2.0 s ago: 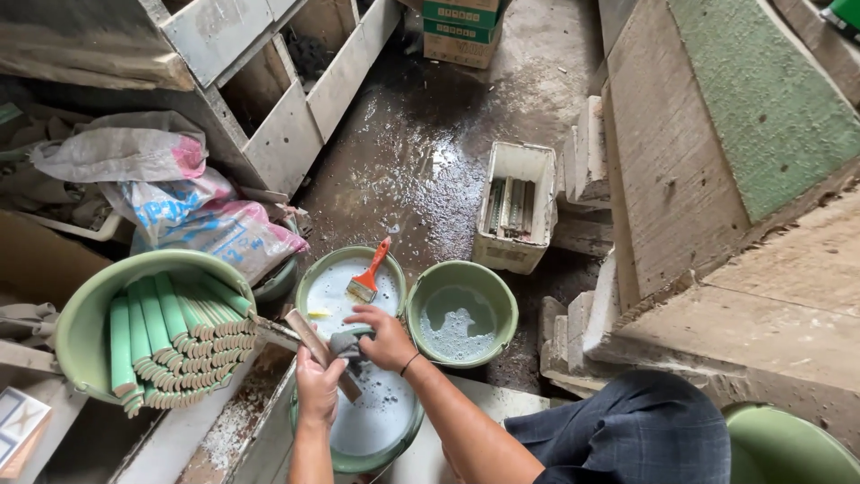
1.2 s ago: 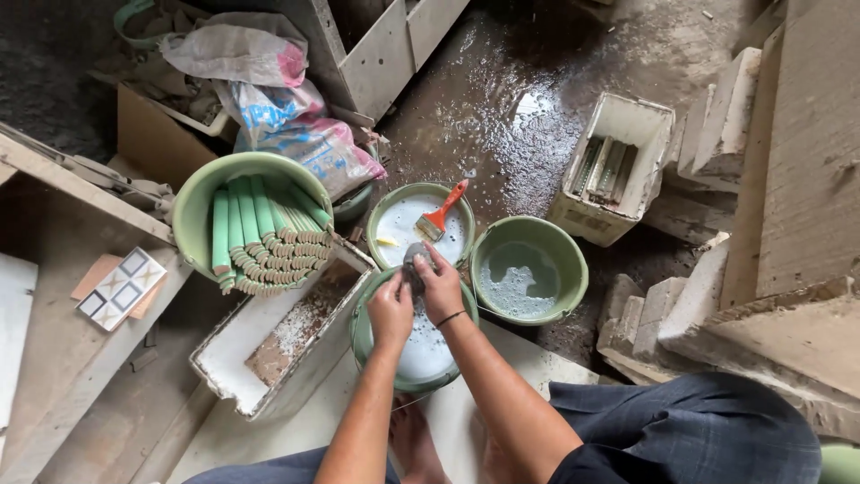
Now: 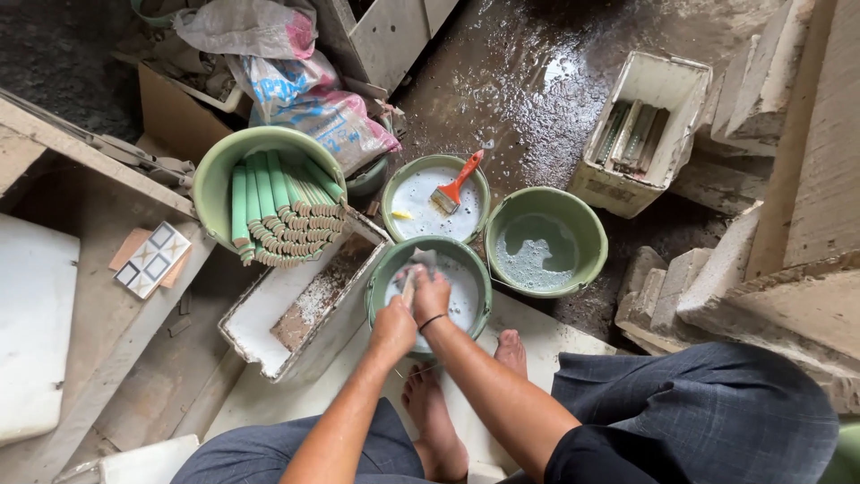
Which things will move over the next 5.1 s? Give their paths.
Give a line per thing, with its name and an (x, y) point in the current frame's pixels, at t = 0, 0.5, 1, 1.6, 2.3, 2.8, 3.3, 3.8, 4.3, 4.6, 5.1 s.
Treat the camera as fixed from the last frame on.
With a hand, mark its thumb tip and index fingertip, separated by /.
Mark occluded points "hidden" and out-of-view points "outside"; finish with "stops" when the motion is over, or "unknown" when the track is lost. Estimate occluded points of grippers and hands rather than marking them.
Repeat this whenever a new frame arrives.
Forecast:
green ceramic trim strip with tan back: (407, 289) (404, 278) (412, 289) (422, 265) (412, 251) (406, 255) (407, 273) (401, 249) (381, 223) (374, 224) (366, 229)
grey scrubbing cloth: (421, 263) (409, 277) (427, 261) (431, 246) (416, 264) (411, 265) (415, 264) (410, 264) (401, 256) (406, 258) (423, 247)
left hand: (402, 309)/(403, 310) (400, 315)/(402, 319) (407, 310)/(408, 314) (408, 307)/(412, 313) (401, 286)/(399, 297) (403, 292)/(400, 299) (402, 312)/(396, 322) (401, 291)/(398, 305) (378, 211)/(378, 222) (371, 217)/(373, 229) (365, 221)/(367, 247)
right hand: (416, 268)/(412, 269) (398, 278)/(399, 281) (420, 260)/(417, 261) (418, 245)/(417, 244) (402, 264)/(401, 264) (411, 259)/(409, 259) (403, 264)/(400, 264) (395, 267)/(394, 266) (380, 269)/(381, 268) (392, 268)/(394, 268) (411, 254)/(410, 253)

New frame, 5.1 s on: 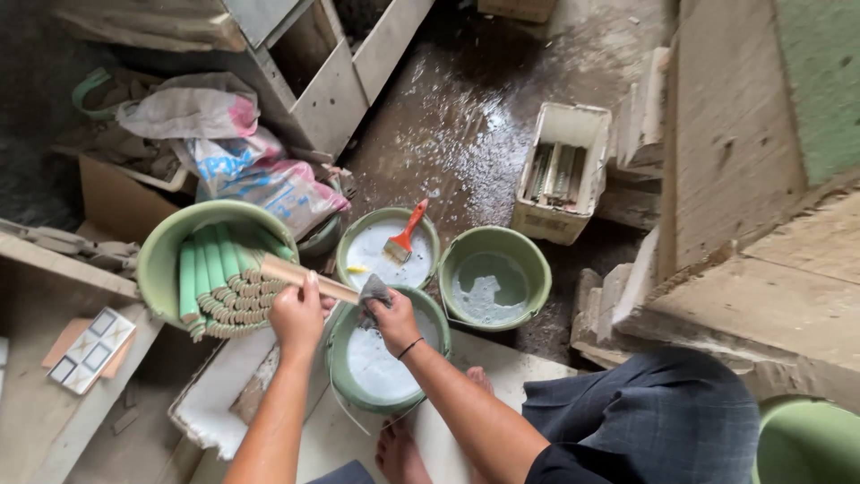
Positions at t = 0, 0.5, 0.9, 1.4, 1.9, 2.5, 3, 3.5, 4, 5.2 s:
green ceramic trim strip with tan back: (316, 282) (346, 338) (357, 308) (362, 310) (370, 314) (369, 316) (355, 312) (370, 310) (370, 309) (379, 317)
grey scrubbing cloth: (375, 292) (391, 277) (376, 299) (375, 307) (383, 300) (382, 304) (370, 305) (380, 299) (384, 299) (382, 282)
left hand: (313, 275)/(318, 299) (289, 336)/(295, 314) (347, 308)/(350, 319) (357, 315)/(362, 324) (363, 315)/(364, 328) (363, 316)/(367, 329) (345, 313)/(353, 324) (361, 311)/(363, 327) (362, 313)/(364, 325) (376, 331)/(376, 314)
right hand: (364, 301)/(363, 299) (381, 289)/(379, 284) (375, 290)/(369, 286) (372, 286)/(360, 306) (377, 292)/(369, 299) (374, 284)/(372, 297) (367, 293)/(350, 296) (376, 290)/(363, 293) (383, 282)/(372, 288) (383, 273)/(386, 259)

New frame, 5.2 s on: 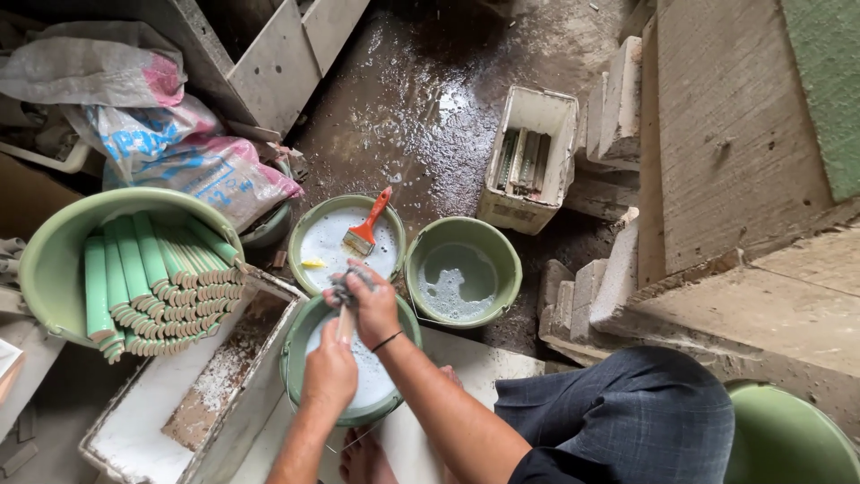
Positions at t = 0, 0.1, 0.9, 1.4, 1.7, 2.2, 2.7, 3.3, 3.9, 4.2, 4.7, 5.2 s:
green ceramic trim strip with tan back: (343, 325) (334, 325) (330, 340) (333, 345) (347, 347) (337, 342) (334, 276) (333, 285) (322, 267) (259, 282) (257, 300) (278, 308)
grey scrubbing cloth: (347, 286) (337, 296) (334, 311) (336, 315) (347, 296) (341, 308) (326, 313) (325, 317) (327, 303) (304, 316) (324, 301) (330, 304)
left hand: (341, 342)/(339, 322) (331, 343)/(330, 324) (332, 352)/(326, 332) (337, 360)/(331, 336) (347, 376)/(338, 350) (339, 360)/(332, 334) (322, 336)/(325, 342) (327, 343)/(329, 352) (296, 323)/(291, 312) (243, 255)/(253, 252) (214, 282)/(225, 279) (231, 303)/(254, 301)
right hand: (348, 277)/(349, 259) (335, 294)/(334, 278) (327, 305)/(330, 293) (346, 297)/(350, 285) (355, 283)/(362, 271) (351, 290)/(357, 276) (322, 299)/(335, 278) (323, 298)/(333, 280) (316, 306)/(325, 277) (294, 327)/(300, 288) (318, 291)/(309, 289) (325, 286)/(308, 285)

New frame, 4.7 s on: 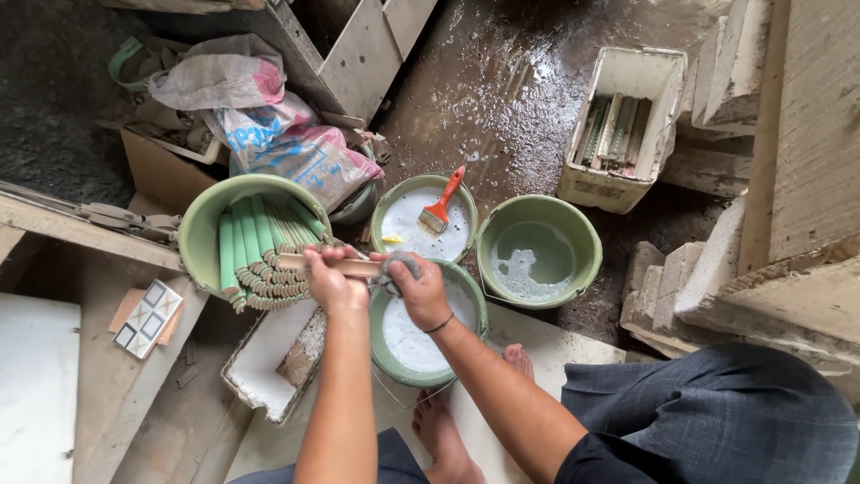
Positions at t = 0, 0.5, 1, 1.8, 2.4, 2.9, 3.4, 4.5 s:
green ceramic trim strip with tan back: (339, 266) (356, 274) (336, 276) (390, 279) (395, 313) (408, 301) (322, 270) (518, 242)
grey scrubbing cloth: (395, 270) (400, 273) (405, 283) (409, 274) (407, 271) (410, 274) (404, 298) (439, 331)
left hand: (305, 250)/(314, 248) (319, 268)/(337, 267) (312, 261)/(317, 256) (398, 282)/(394, 282) (391, 274)/(410, 310) (390, 281)/(407, 278) (315, 258)/(319, 246) (512, 242)/(524, 231)
right hand: (382, 260)/(376, 257) (388, 255)/(375, 253) (379, 274)/(383, 270) (395, 254)/(383, 250) (396, 243)/(387, 251) (390, 266)/(402, 236) (393, 313)/(382, 252) (547, 234)/(534, 238)

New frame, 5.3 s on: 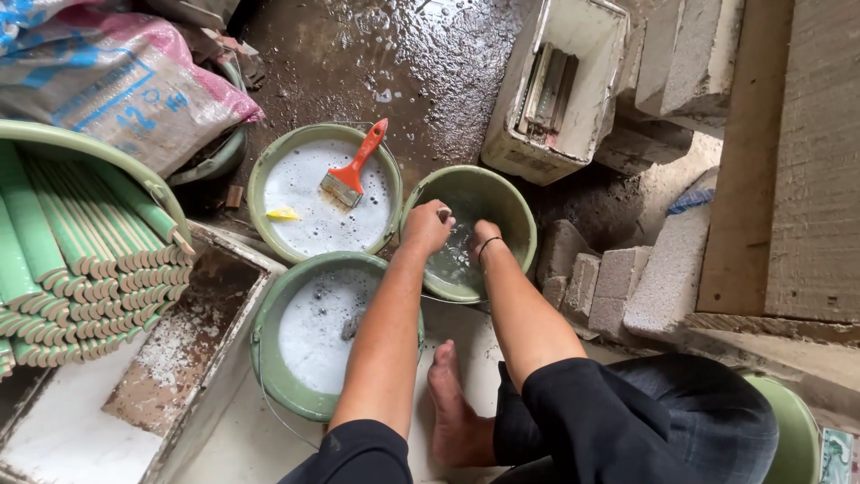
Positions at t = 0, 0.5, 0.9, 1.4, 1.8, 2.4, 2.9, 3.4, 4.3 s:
left hand: (449, 221)/(447, 212) (446, 227)/(448, 217) (443, 232)/(448, 219) (444, 233)/(445, 222) (441, 229)/(445, 208) (438, 216)/(449, 190) (446, 214)/(455, 201) (442, 227)/(443, 209) (433, 222)/(444, 209)
right hand: (476, 225)/(473, 228) (459, 176)/(447, 179) (469, 219)/(464, 220) (449, 211)/(445, 222) (461, 204)/(450, 213) (469, 218)/(471, 216) (460, 190)/(454, 198) (453, 199)/(448, 208) (447, 193)/(435, 195)

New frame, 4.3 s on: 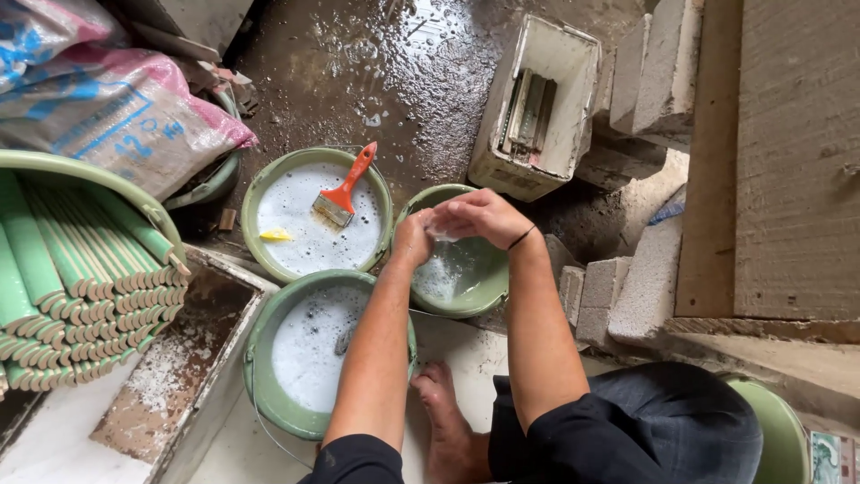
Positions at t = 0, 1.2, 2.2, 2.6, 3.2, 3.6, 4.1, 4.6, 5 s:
green ceramic trim strip with tan back: hidden (435, 230) (441, 235) (467, 250) (453, 218) (436, 227) (452, 224) (461, 228) (451, 252)
left hand: (430, 237)/(440, 225) (441, 249)/(437, 223) (453, 240)/(453, 231) (478, 249)/(488, 237) (455, 223)/(461, 207) (436, 227)/(442, 227) (453, 238)/(458, 235) (461, 224)/(471, 220) (445, 253)/(457, 245)
right hand: (443, 208)/(432, 211) (458, 224)/(452, 224) (465, 203)/(453, 202) (462, 216)/(455, 215) (457, 216)/(451, 204) (467, 233)/(467, 235) (461, 197)/(453, 190) (473, 195)/(473, 198) (456, 228)/(453, 217)

